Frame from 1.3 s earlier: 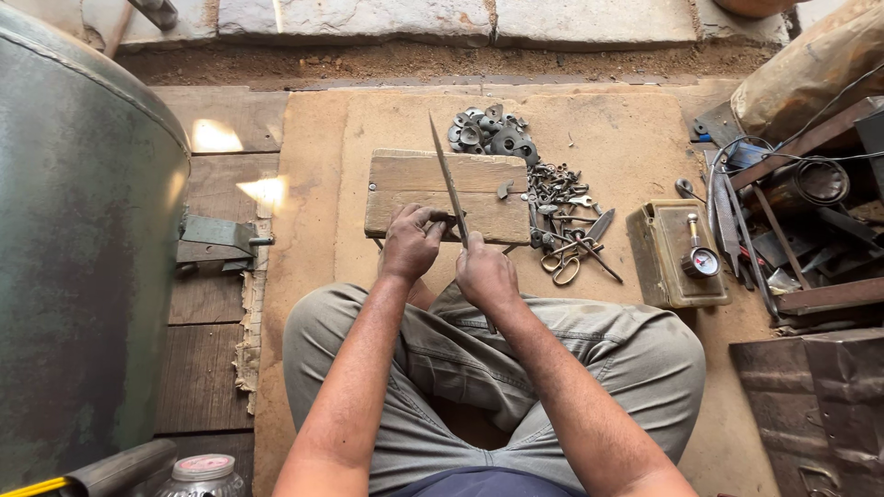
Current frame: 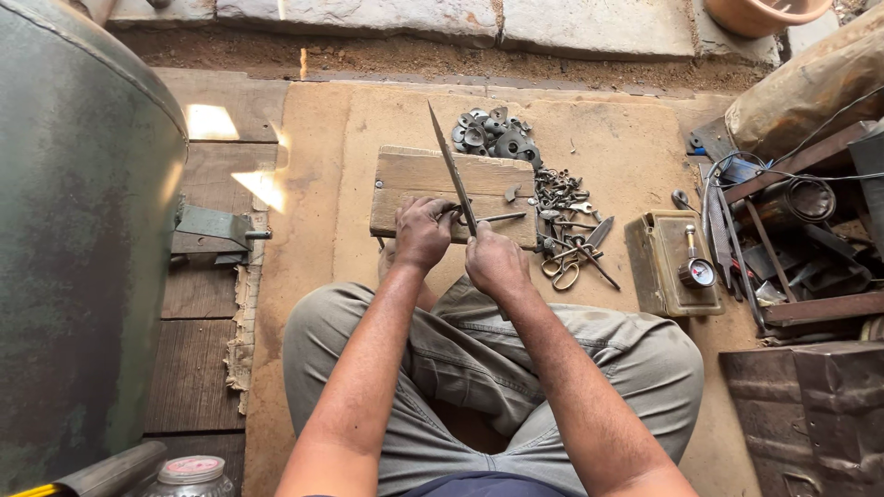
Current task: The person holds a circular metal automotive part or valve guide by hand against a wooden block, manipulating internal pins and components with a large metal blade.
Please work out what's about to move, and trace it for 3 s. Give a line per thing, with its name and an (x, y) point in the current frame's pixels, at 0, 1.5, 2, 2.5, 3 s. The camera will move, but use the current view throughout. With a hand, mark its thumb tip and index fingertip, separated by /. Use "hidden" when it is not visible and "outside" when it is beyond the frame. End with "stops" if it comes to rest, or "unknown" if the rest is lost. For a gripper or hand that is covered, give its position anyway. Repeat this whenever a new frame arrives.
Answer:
long metal file blade: (459, 186) (462, 204) (490, 250) (489, 245) (514, 211)
right hand: (470, 239)/(482, 240) (470, 223)/(476, 224) (495, 271)/(505, 281) (494, 264)/(503, 268) (514, 250)/(518, 255)

